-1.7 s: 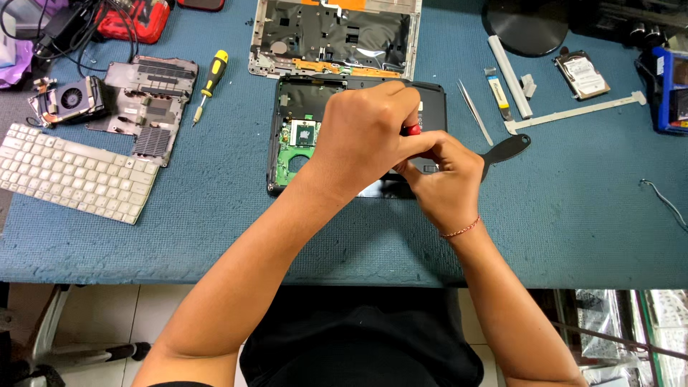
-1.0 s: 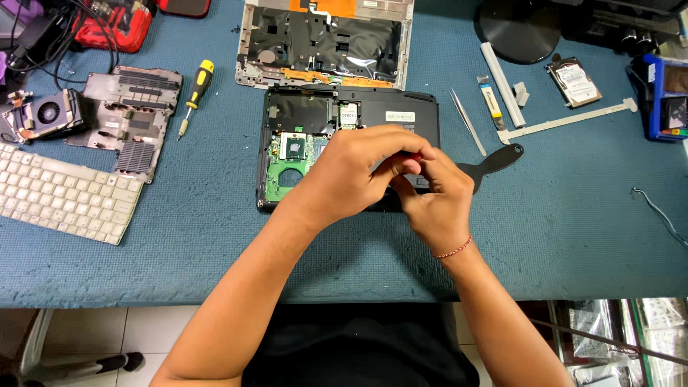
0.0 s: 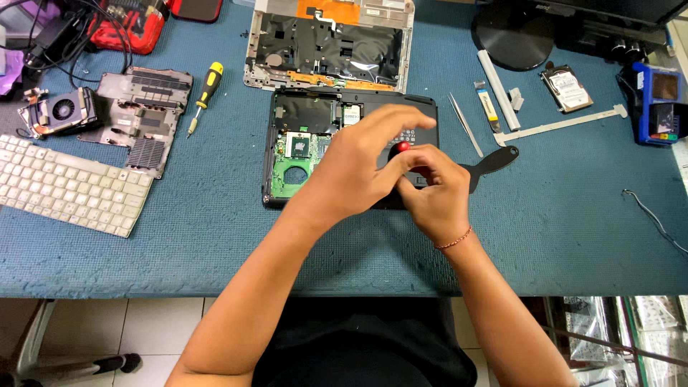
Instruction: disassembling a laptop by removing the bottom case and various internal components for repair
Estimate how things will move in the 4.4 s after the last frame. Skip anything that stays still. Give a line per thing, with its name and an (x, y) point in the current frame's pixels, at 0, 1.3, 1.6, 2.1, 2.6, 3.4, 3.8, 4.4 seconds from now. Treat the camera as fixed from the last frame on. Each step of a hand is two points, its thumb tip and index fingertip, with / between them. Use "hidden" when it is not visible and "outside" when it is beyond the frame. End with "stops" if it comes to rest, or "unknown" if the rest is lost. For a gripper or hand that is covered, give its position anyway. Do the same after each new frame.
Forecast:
red and black screwdriver: (401, 153) (411, 157) (415, 153) (410, 150) (415, 150) (409, 152) (406, 153) hidden
left hand: (425, 152)/(428, 126) (423, 147)/(407, 151) (432, 147)/(413, 146) (429, 145)/(411, 144) (417, 147)/(439, 133) (433, 153)/(433, 132) (420, 142)/(401, 146) (414, 143)/(426, 142)
right hand: (394, 165)/(399, 163) (402, 173)/(396, 183) (388, 178)/(406, 160) (400, 167)/(401, 176) (390, 165)/(401, 160) (402, 166)/(405, 165) (407, 175)/(405, 181) (394, 170)/(392, 170)

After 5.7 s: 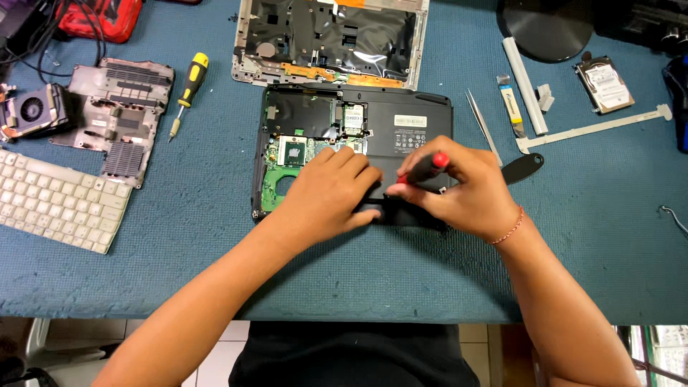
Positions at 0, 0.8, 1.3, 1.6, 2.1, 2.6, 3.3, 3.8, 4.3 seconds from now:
black laptop base with green motherboard: (355, 156) (358, 148) (359, 147) (358, 146) (360, 141) (368, 144) (362, 158) (365, 158) (369, 163)
red and black screwdriver: (417, 174) (482, 146) (472, 151) (470, 151) (471, 136) stops
left hand: (375, 213)/(372, 176) (366, 188)/(358, 175) (366, 189)/(358, 176) (368, 188)/(357, 177) (370, 182)/(358, 174) (366, 182)/(355, 173) (363, 197)/(354, 186) (363, 201)/(353, 191) (365, 205)/(355, 192)
right hand: (393, 184)/(409, 170) (475, 138)/(484, 96) (465, 149)/(469, 107) (466, 149)/(469, 109) (469, 143)/(462, 141) (466, 160)/(470, 128) (456, 183)/(455, 155) (452, 176)/(445, 150) (453, 179)/(440, 150)

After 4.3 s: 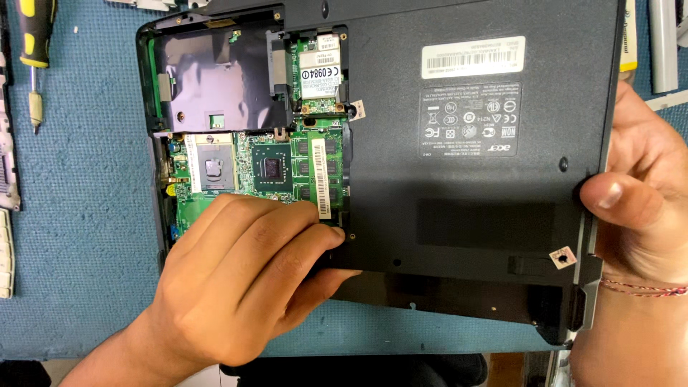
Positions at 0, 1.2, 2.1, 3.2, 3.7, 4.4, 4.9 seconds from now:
black laptop base with green motherboard: (365, 151) (350, 139) (318, 146) (323, 128) (381, 134) (337, 150) (338, 151)
left hand: (347, 270)/(330, 233) (313, 229)/(315, 238) (232, 263)/(104, 162) (250, 278)/(88, 167) (127, 158)/(129, 145) (44, 159)/(118, 216) (53, 132)/(95, 215)
right hand: (591, 183)/(558, 75) (596, 171)/(565, 93) (584, 149)/(538, 82) outside (632, 104)/outside (678, 185)/outside (685, 160)/outside

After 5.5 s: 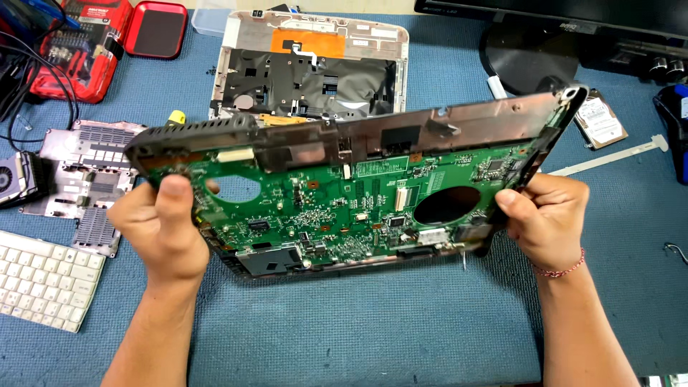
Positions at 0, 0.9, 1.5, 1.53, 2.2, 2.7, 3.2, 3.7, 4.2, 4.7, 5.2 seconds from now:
black laptop base with green motherboard: (357, 183) (351, 187) (336, 183) (335, 184) (325, 190) (325, 199) (323, 198) (323, 202) (326, 210) (338, 174) (335, 166)
metal tweezers: hidden (486, 197) (486, 197) (486, 197) (486, 197) (486, 197) (486, 197) (486, 197) (486, 197) (486, 197) (484, 166)
left hand: (180, 173)/(203, 213) (170, 207)/(180, 232) (181, 193)/(194, 195) (180, 193)/(195, 193) (182, 183)/(196, 186) (186, 201)/(198, 198) (186, 200)/(201, 194) (207, 223)/(199, 199) (216, 244)/(63, 226) (371, 159)/(381, 148) (371, 143)/(377, 124)
right hand: (501, 190)/(519, 225) (477, 181)/(491, 213) (463, 192)/(543, 143) (452, 194)/(535, 144) (394, 149)/(412, 131) (404, 166)/(417, 162) (406, 175)/(381, 155) (410, 178)/(414, 168) (403, 196)/(418, 182) (594, 105)/(585, 103) (494, 179)/(501, 190)

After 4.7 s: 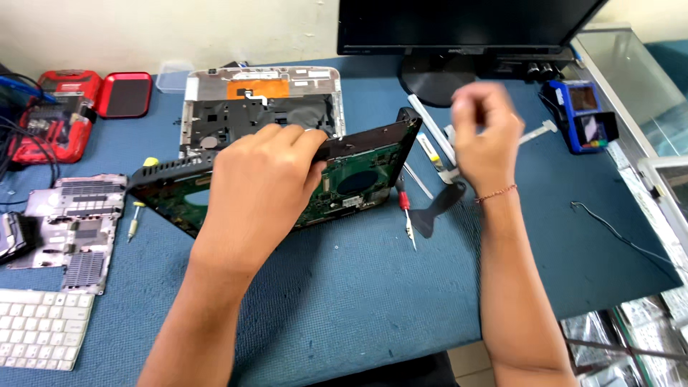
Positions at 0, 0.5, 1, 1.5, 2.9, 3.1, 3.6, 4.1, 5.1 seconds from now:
metal tweezers: (417, 181) (412, 162) (440, 123) (342, 163) stops
left hand: (309, 163)/(313, 153) (308, 153)/(308, 136) (308, 148)/(314, 127) (318, 151)/(312, 131) (320, 150)/(307, 143) (321, 151)/(308, 143) (320, 149)/(308, 148) (316, 155)/(311, 147) (318, 161)/(314, 146)
right hand: (462, 102)/(456, 101) (426, 173)/(432, 181) (459, 134)/(451, 120) (360, 176)/(354, 165) stops

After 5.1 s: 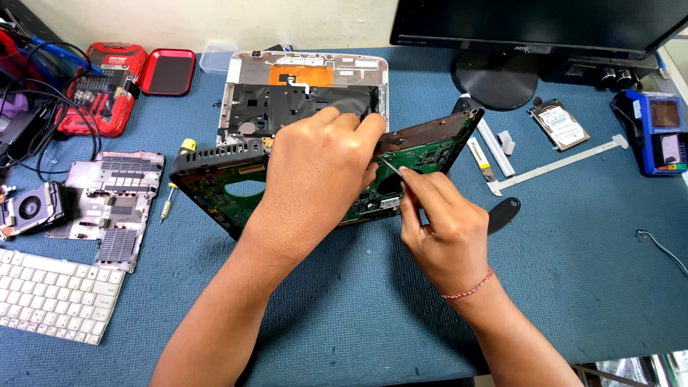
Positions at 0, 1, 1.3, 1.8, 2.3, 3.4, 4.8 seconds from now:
black laptop base with green motherboard: (326, 174) (326, 176) (327, 177) (326, 177) (324, 178) (335, 200) (334, 197)
metal tweezers: (394, 169) (396, 176) (396, 176) (395, 177) (392, 175) (392, 215) (393, 216)
left hand: (360, 161)/(360, 146) (364, 166)/(357, 154) (362, 166)/(358, 154) (365, 164)/(362, 155) (356, 160)/(357, 155) (362, 176)/(364, 173) (375, 189)/(366, 175)
right hand: (408, 186)/(401, 171) (411, 190)/(403, 176) (412, 191)/(405, 177) (412, 191)/(403, 178) (404, 205)/(399, 177) (399, 222)/(377, 223) (398, 222)/(379, 228)

